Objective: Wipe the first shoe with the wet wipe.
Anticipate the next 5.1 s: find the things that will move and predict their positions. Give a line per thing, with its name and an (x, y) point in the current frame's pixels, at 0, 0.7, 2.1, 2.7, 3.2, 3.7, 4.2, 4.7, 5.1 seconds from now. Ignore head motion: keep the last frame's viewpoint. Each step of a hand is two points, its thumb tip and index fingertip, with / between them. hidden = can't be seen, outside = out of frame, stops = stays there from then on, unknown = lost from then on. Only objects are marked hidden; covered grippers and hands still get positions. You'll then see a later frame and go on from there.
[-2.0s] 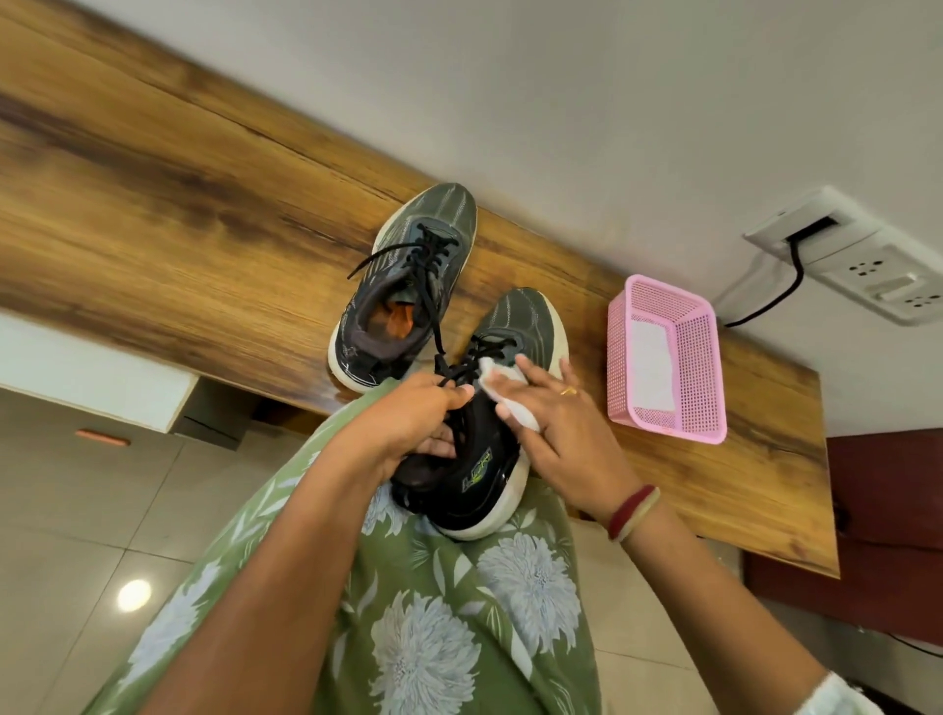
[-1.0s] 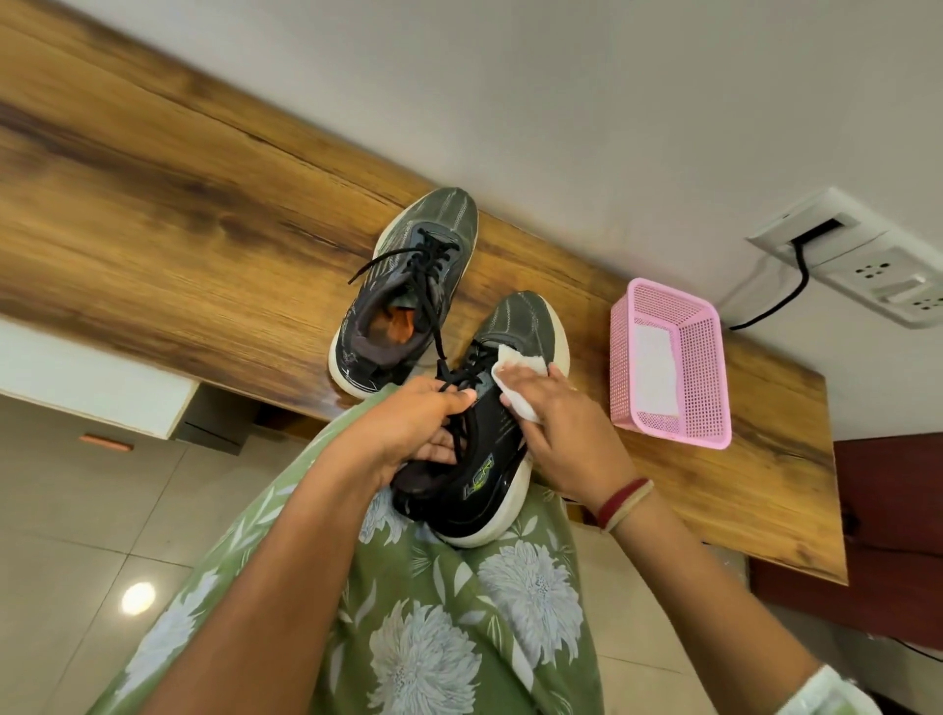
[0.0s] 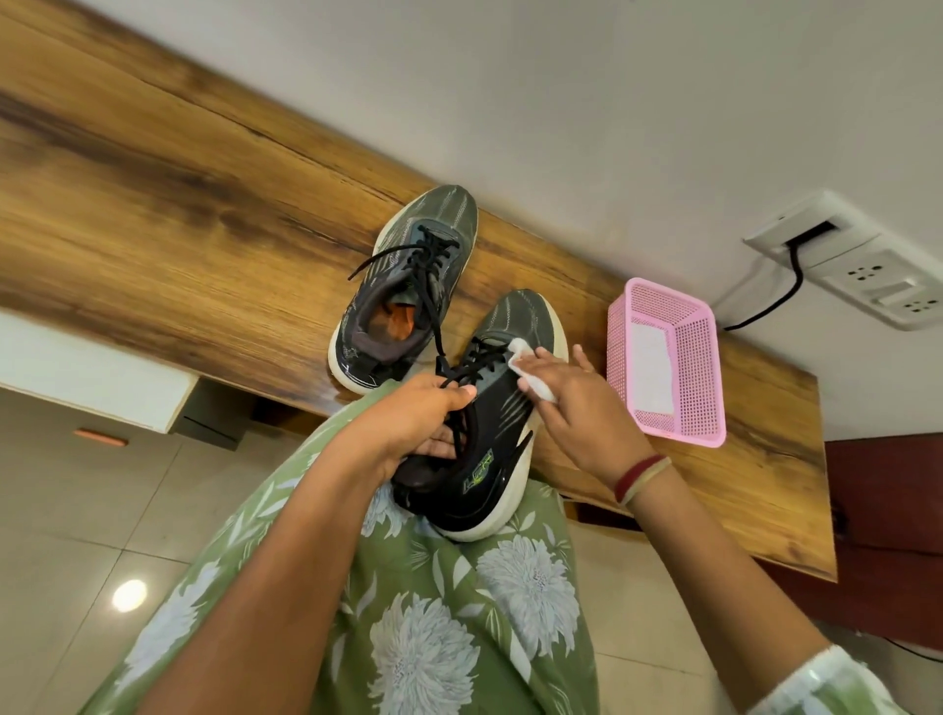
black and grey sneaker: (486, 416) (483, 411) (487, 395) (488, 393) (484, 400) stops
white wet wipe: (529, 369) (489, 399) (509, 414) (474, 440) (503, 390) (579, 403) (502, 412) (586, 370) (506, 421)
left hand: (476, 388)/(481, 400) (462, 364)/(480, 393) (465, 375)/(469, 389) (465, 376)/(459, 398) (470, 373)/(466, 395) (472, 377)/(475, 401) (467, 380)/(464, 400) (471, 377)/(482, 401) (467, 379)/(464, 400)
right hand: (521, 380)/(509, 358) (482, 394)/(456, 378) (521, 384)/(485, 404) (461, 456)/(453, 420) (485, 407)/(487, 377) (606, 381)/(575, 385) (491, 437)/(488, 396) (592, 345)/(562, 356) (491, 443)/(487, 400)

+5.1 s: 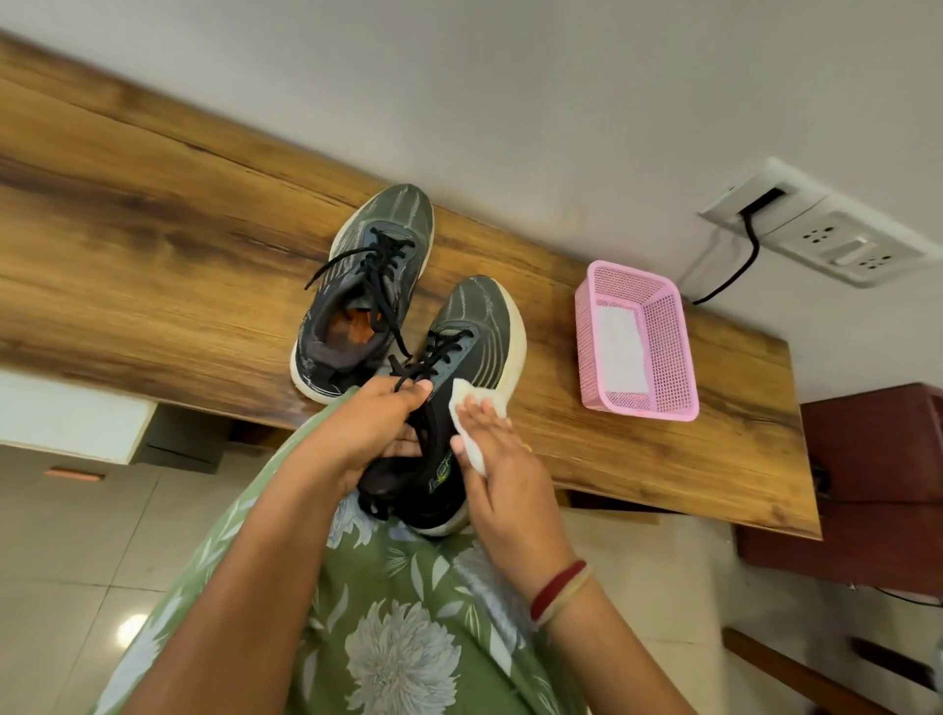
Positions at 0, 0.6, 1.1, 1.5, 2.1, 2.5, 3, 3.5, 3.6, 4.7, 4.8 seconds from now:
black and grey sneaker: (451, 401) (455, 404) (465, 431) (468, 435) (464, 430) (465, 433) (463, 416) (453, 408) (460, 405) (445, 403) (446, 402)
white wet wipe: (471, 416) (562, 322) (528, 362) (496, 401) (471, 435) (496, 427) (611, 382) (607, 416) (576, 436) (535, 429) (509, 437)
left hand: (431, 377)/(427, 399) (453, 386)/(458, 400) (475, 395)/(459, 420) (468, 395)/(453, 423) (443, 369)/(442, 396) (443, 370)/(441, 396) (465, 370)/(455, 402) (481, 362)/(439, 368) (487, 375)/(447, 377) (494, 355)/(439, 352) (493, 355)/(437, 351)
right hand: (456, 439)/(453, 396) (567, 294)/(536, 292) (525, 376)/(514, 358) (490, 423)/(477, 392) (471, 453)/(453, 417) (499, 450)/(484, 407) (637, 366)/(595, 368) (641, 416)/(599, 406) (611, 433)/(569, 422) (530, 447)/(519, 411) (505, 451)/(493, 414)

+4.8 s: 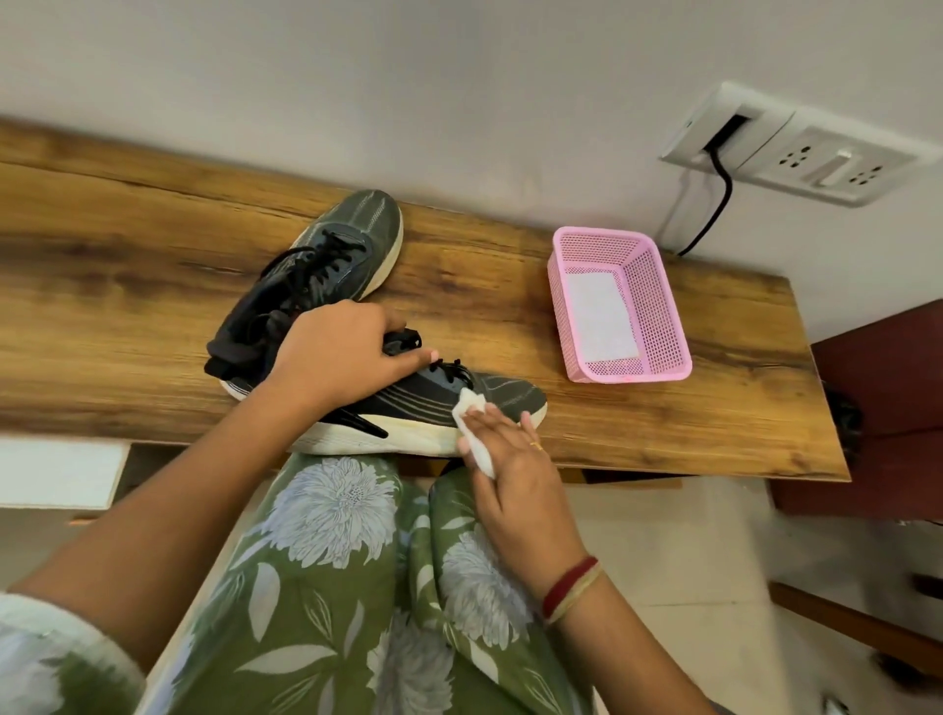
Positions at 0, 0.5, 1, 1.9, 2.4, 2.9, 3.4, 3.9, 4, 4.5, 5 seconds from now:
black and grey sneaker: (405, 401) (409, 412) (408, 413) (403, 415) (407, 367) (378, 379) (374, 391) (368, 394) (372, 393) (371, 373) (372, 375)
white wet wipe: (473, 427) (500, 425) (475, 437) (503, 423) (616, 380) (577, 385) (526, 395) (527, 408) (533, 409) (468, 366) (451, 400)
left hand: (445, 345)/(391, 350) (455, 358)/(408, 357) (451, 359)/(403, 357) (446, 362)/(400, 360) (433, 298)/(390, 310) (395, 337)/(340, 344) (304, 375)/(297, 318) (418, 423)/(409, 332) (415, 410)/(401, 342) (428, 361)/(393, 326) (429, 346)/(390, 328)
right hand: (466, 443)/(458, 406) (497, 442)/(491, 411) (478, 461)/(467, 428) (500, 436)/(488, 417) (645, 357)/(606, 368) (607, 368)/(586, 358) (548, 370)/(514, 384) (551, 386)/(528, 394) (557, 383)/(531, 396) (472, 396)/(462, 362) (454, 420)/(447, 399)

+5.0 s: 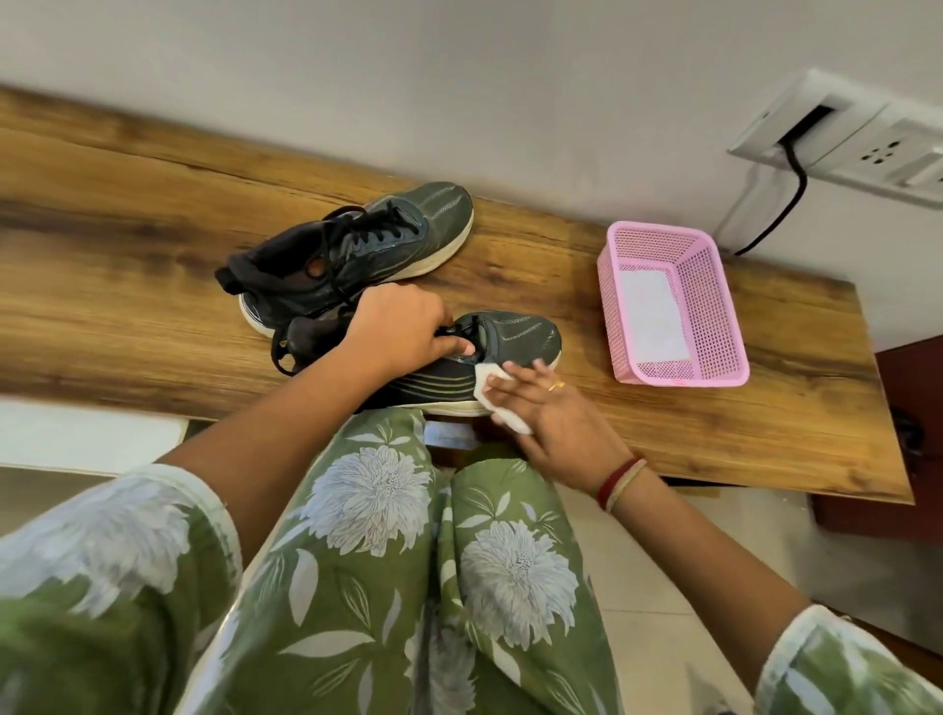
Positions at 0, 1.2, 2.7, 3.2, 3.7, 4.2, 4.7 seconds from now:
white wet wipe: (498, 395) (502, 389) (512, 388) (508, 385) (517, 380) (522, 389) (605, 366)
right hand: (502, 415)/(492, 394) (500, 400)/(492, 377) (537, 410)/(517, 377) (533, 410)/(515, 379) (533, 405)/(522, 372) (533, 411)/(518, 383) (609, 350)/(590, 349)

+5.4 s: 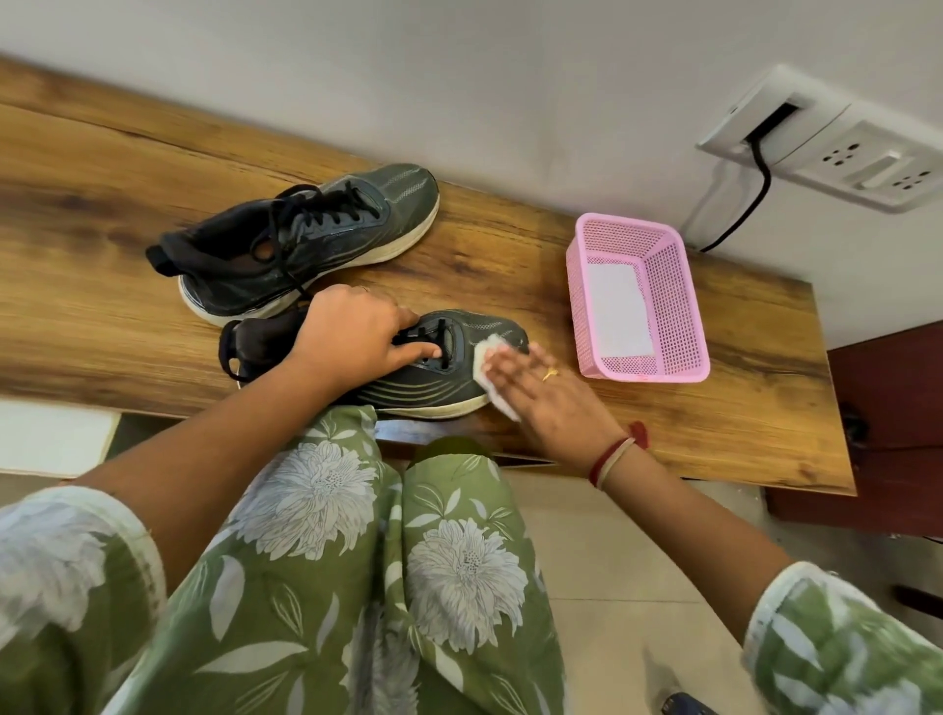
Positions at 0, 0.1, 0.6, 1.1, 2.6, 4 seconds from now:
white wet wipe: (492, 372) (489, 374) (483, 386) (481, 395) (514, 365) (505, 373)
right hand: (515, 399)/(494, 367) (510, 406)/(492, 373) (509, 417)/(490, 381) (515, 419)/(493, 384) (531, 404)/(516, 359) (512, 409)/(501, 358)

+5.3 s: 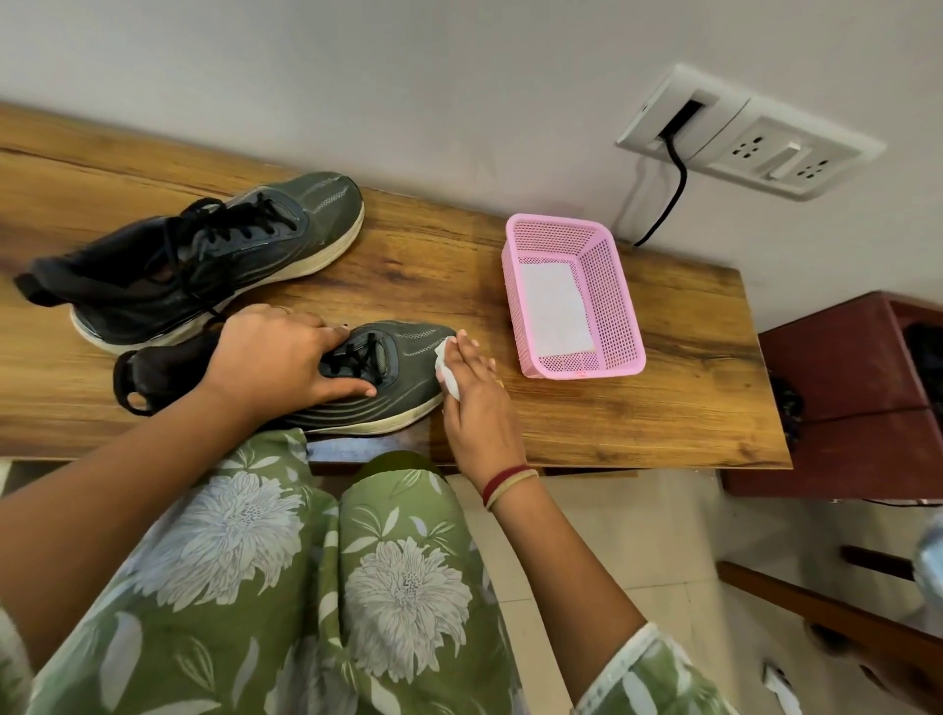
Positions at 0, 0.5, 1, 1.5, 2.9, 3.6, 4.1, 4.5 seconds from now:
white wet wipe: (445, 366) (485, 394) (451, 365) (466, 371) (433, 360) (416, 384) (418, 354) (413, 363)
left hand: (379, 386)/(338, 334) (378, 392)/(336, 343) (378, 393)/(339, 340) (379, 393)/(338, 340) (379, 391)/(337, 339) (377, 391)/(332, 344) (377, 396)/(336, 348) (378, 397)/(333, 356)
right hand: (448, 380)/(447, 334) (496, 375)/(476, 380) (460, 399)/(447, 342) (479, 416)/(463, 370) (443, 409)/(421, 356) (432, 414)/(409, 376) (430, 398)/(410, 354) (426, 403)/(411, 369)

